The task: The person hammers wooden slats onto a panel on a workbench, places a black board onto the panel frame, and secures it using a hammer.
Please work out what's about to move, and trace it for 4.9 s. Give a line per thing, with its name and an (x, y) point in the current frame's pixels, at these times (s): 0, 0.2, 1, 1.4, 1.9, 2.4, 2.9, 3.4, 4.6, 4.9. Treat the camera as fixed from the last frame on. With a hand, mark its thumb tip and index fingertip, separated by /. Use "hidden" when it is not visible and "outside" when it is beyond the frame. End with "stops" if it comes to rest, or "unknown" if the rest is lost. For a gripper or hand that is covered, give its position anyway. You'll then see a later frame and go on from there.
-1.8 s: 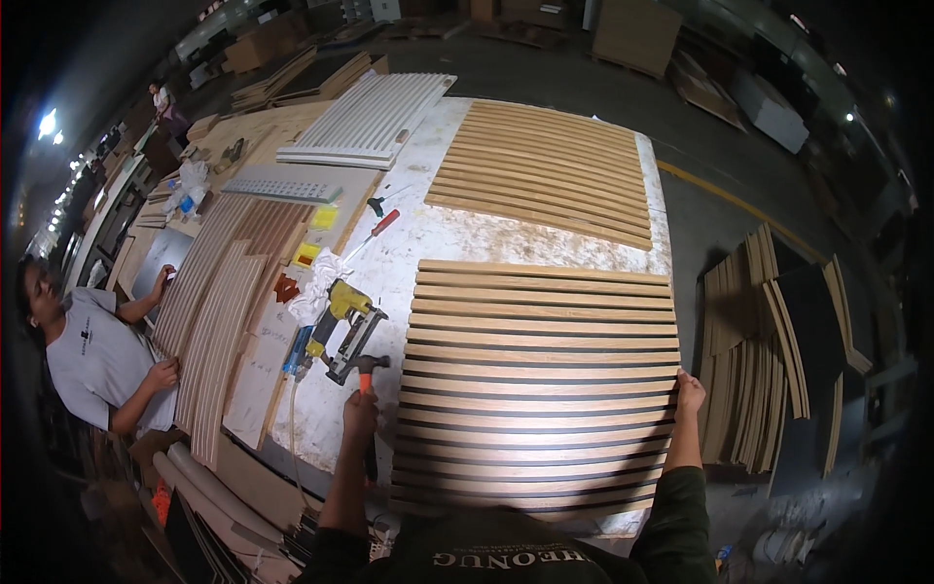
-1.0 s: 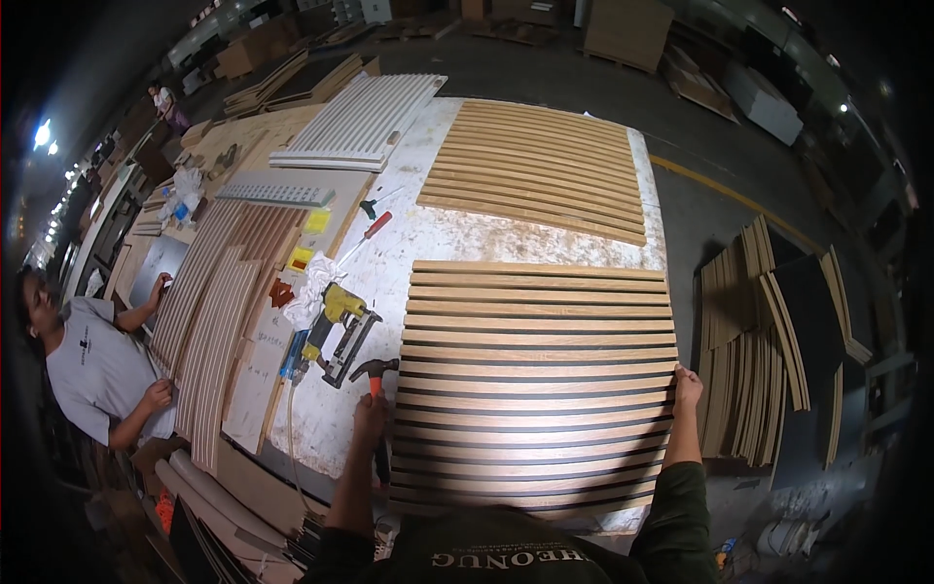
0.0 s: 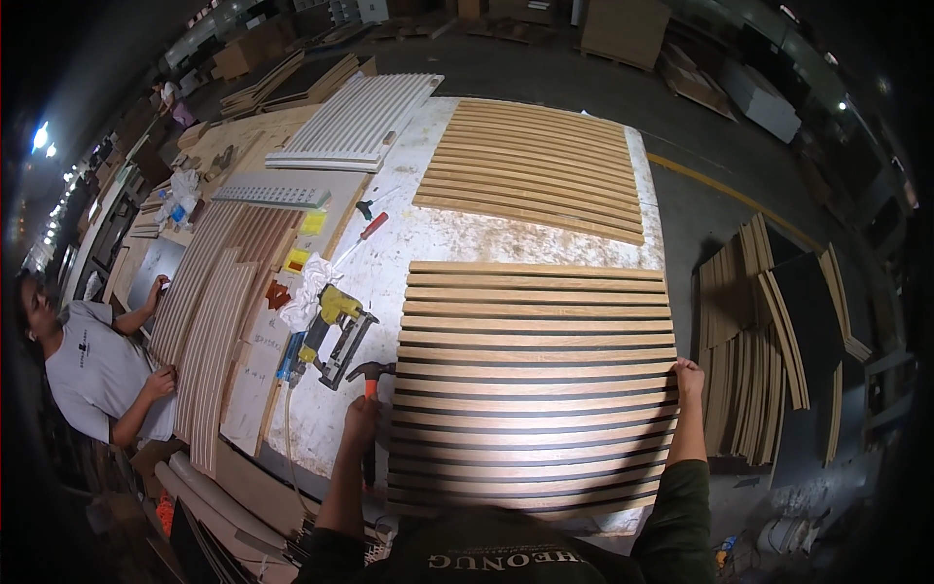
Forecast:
claw hammer with orange and black handle: (371, 393) (369, 387) (358, 378) (369, 381) (374, 377) (362, 358) (367, 364) (386, 363) stops
left hand: (374, 395)/(380, 406) (371, 387)/(377, 398) (369, 378)/(371, 391) (374, 380)/(375, 394) (377, 379)/(378, 391) (366, 360)/(359, 369) (372, 369)/(381, 375) (385, 370)/(387, 379) (392, 366)/(389, 377) (394, 370)/(390, 378)

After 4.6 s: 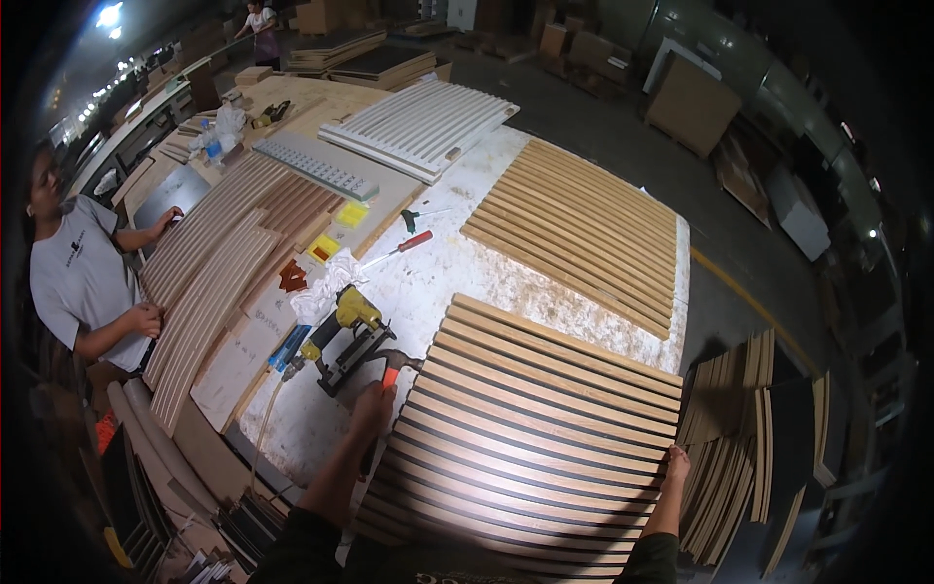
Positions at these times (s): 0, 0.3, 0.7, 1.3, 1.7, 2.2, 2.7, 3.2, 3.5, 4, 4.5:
claw hammer with orange and black handle: (388, 383) (392, 386) (426, 383) (421, 360) (410, 355) (423, 359) (430, 346) (426, 347) (426, 349) (431, 344) (442, 335)
black panel with wooden slats: (533, 438) (536, 436) (555, 448) (547, 448) (545, 447) (544, 443) stops
left hand: (393, 387)/(386, 397) (395, 393)/(387, 399) (427, 390)/(419, 397) (426, 364)/(420, 377) (420, 364)/(416, 377) (429, 365)/(425, 378) (431, 350)/(428, 361) (429, 354)/(423, 363) (430, 355)/(427, 370) (437, 352)/(431, 365) (445, 344)/(436, 346)
right hand: (674, 442)/(671, 446) (673, 436)/(674, 447) (685, 466)/(685, 469) (688, 463)/(683, 476) (688, 462)/(682, 475) (685, 455)/(681, 459) (687, 453)/(684, 453) (688, 453)/(684, 455) (686, 454)/(682, 459) (691, 444)/(685, 447) (689, 443)/(687, 445)

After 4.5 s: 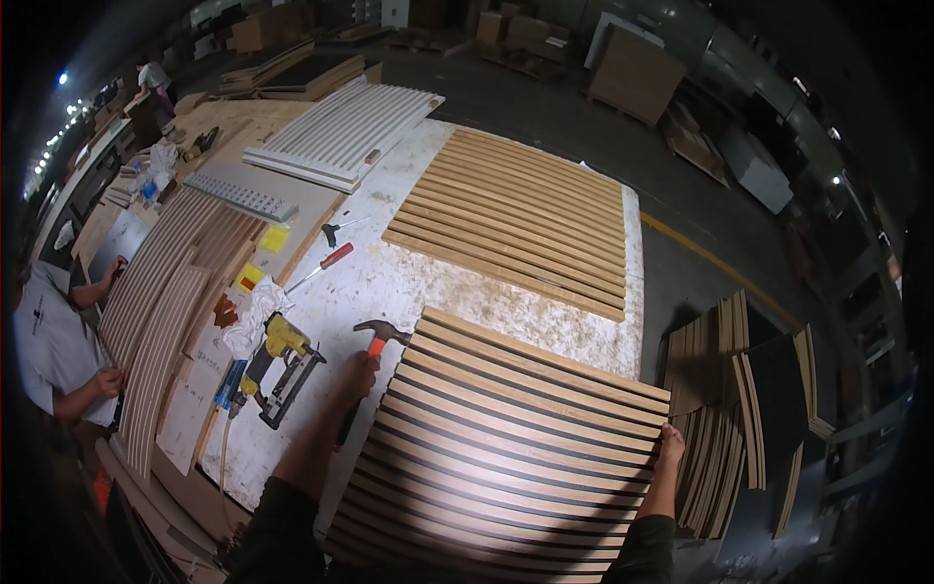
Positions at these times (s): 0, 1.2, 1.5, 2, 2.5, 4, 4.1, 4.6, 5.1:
claw hammer with orange and black handle: (374, 352) (360, 330) (363, 330) (373, 342) (365, 328) (383, 324) (379, 322) (405, 399) (510, 401)
black panel with wooden slats: (511, 438) (510, 436) (507, 436) (506, 437) (504, 436) (509, 444) (509, 447) (530, 463) (521, 484)
left hand: (378, 361)/(371, 363) (366, 337)/(367, 348) (372, 356)/(371, 352) (373, 342)/(372, 355) (368, 334)/(371, 343) (383, 332)/(380, 345) (384, 323)/(381, 336) (409, 405)/(401, 415) (510, 412)/(501, 418)
right hand: (665, 423)/(663, 425) (666, 406)/(663, 411) (664, 408)/(662, 411) (664, 407)/(660, 411) (664, 399)/(659, 399) (673, 408)/(669, 410) (670, 411)/(669, 412) (623, 388)/(634, 378) (549, 421)/(580, 395)

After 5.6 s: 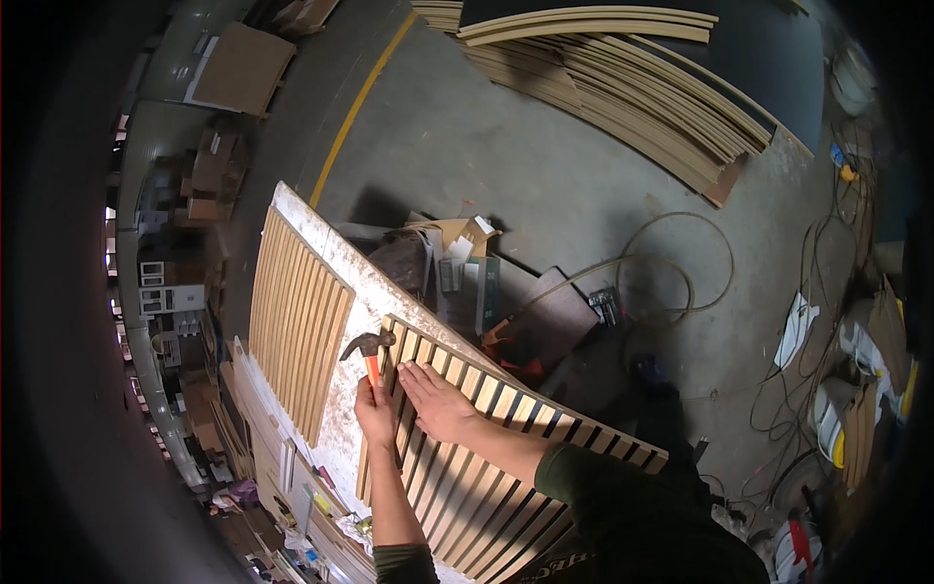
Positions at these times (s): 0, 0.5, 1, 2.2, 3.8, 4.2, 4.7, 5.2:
claw hammer with orange and black handle: (374, 374) (372, 390) (378, 412) (454, 445) (492, 495) (512, 477) (389, 358) (381, 342)
black panel with wooden slats: (479, 456) (479, 458) (466, 453) (480, 453) (487, 458) (465, 477) (472, 451) (456, 475)
left hand: (376, 380)/(382, 383) (378, 394)/(383, 390) (390, 413)/(391, 409) (464, 448)/(467, 452) (505, 486)/(504, 485) (520, 476)/(518, 471) (390, 376)/(382, 358) (419, 319)/(421, 301)
right hand: (418, 416)/(407, 376) (422, 411)/(407, 378) (452, 459)/(434, 433) (518, 506)/(512, 495) (625, 495)/(625, 447) (623, 477)/(620, 422) (403, 404)/(390, 362) (380, 395)/(373, 371)

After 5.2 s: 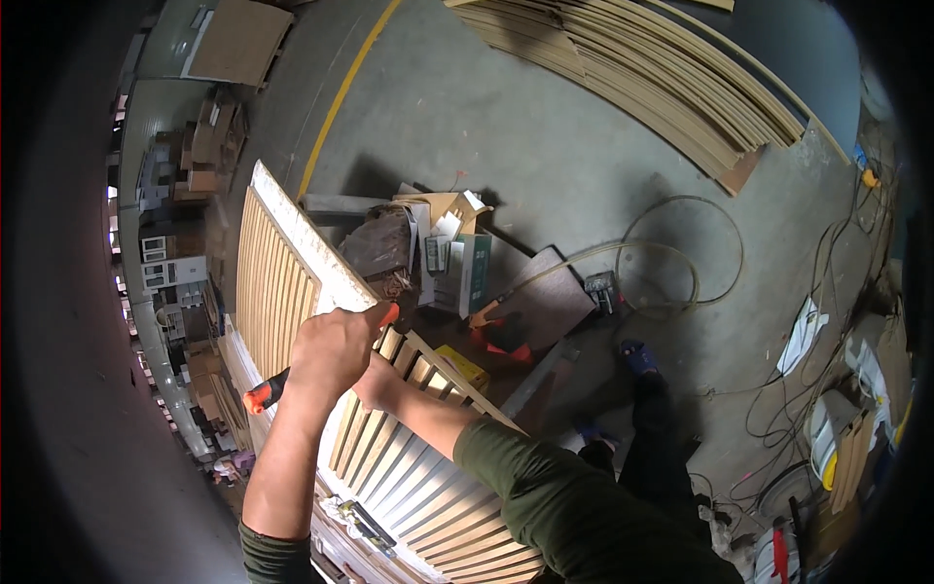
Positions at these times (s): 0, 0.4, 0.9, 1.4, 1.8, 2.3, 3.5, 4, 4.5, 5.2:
claw hammer with orange and black handle: (324, 355) (326, 353) (288, 418) (325, 519) (339, 495) (337, 490) (345, 485) (368, 532) (379, 541) (379, 541)
black panel with wooden slats: (430, 467) (428, 471) (429, 459) (427, 470) (448, 441) (462, 415) (460, 415) (454, 445) (461, 452) (451, 473)
left hand: (364, 329)/(368, 306) (365, 335)/(373, 310) (292, 429)/(280, 405) (336, 513)/(333, 507) (347, 491)/(345, 486) (345, 487)/(342, 478) (353, 484)/(353, 475) (376, 536)/(363, 533) (449, 559)/(436, 558) (480, 553)/(469, 561)
right hand: (352, 386)/(344, 361) (343, 373)/(343, 361) (355, 397)/(357, 376) (397, 307)/(402, 279) (396, 283)/(426, 275) (416, 247)/(440, 254) (414, 245)/(440, 248) (417, 277)/(429, 274) (470, 343)/(470, 324) (657, 400)/(650, 381)

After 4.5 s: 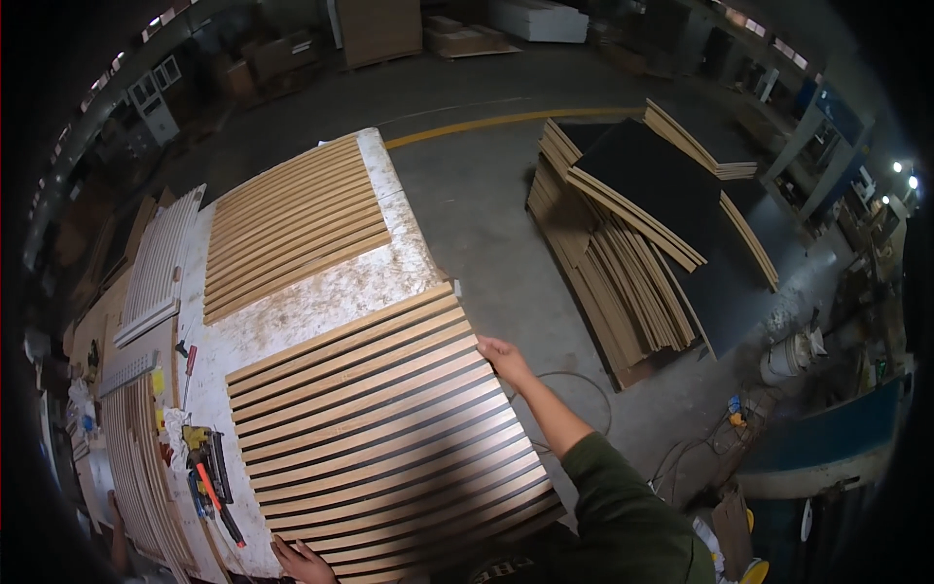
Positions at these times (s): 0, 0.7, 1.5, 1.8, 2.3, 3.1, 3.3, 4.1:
black panel with wooden slats: (387, 438) (379, 449) (377, 466) (375, 468) (373, 485) (390, 440) (381, 434) (402, 452)
left hand: (298, 546)/(277, 542) (331, 556)/(309, 563) (415, 580)/(386, 573) (416, 581)/(386, 575) (416, 583)/(390, 575) (393, 528)/(356, 531) (401, 535)/(363, 541) (443, 566)/(386, 563)
right hand: (478, 348)/(475, 341) (570, 442)/(564, 433) (562, 435)/(580, 405) (561, 448)/(574, 423) (533, 496)/(544, 461) (550, 464)/(566, 431) (553, 419)/(565, 390) (531, 366)/(537, 349)

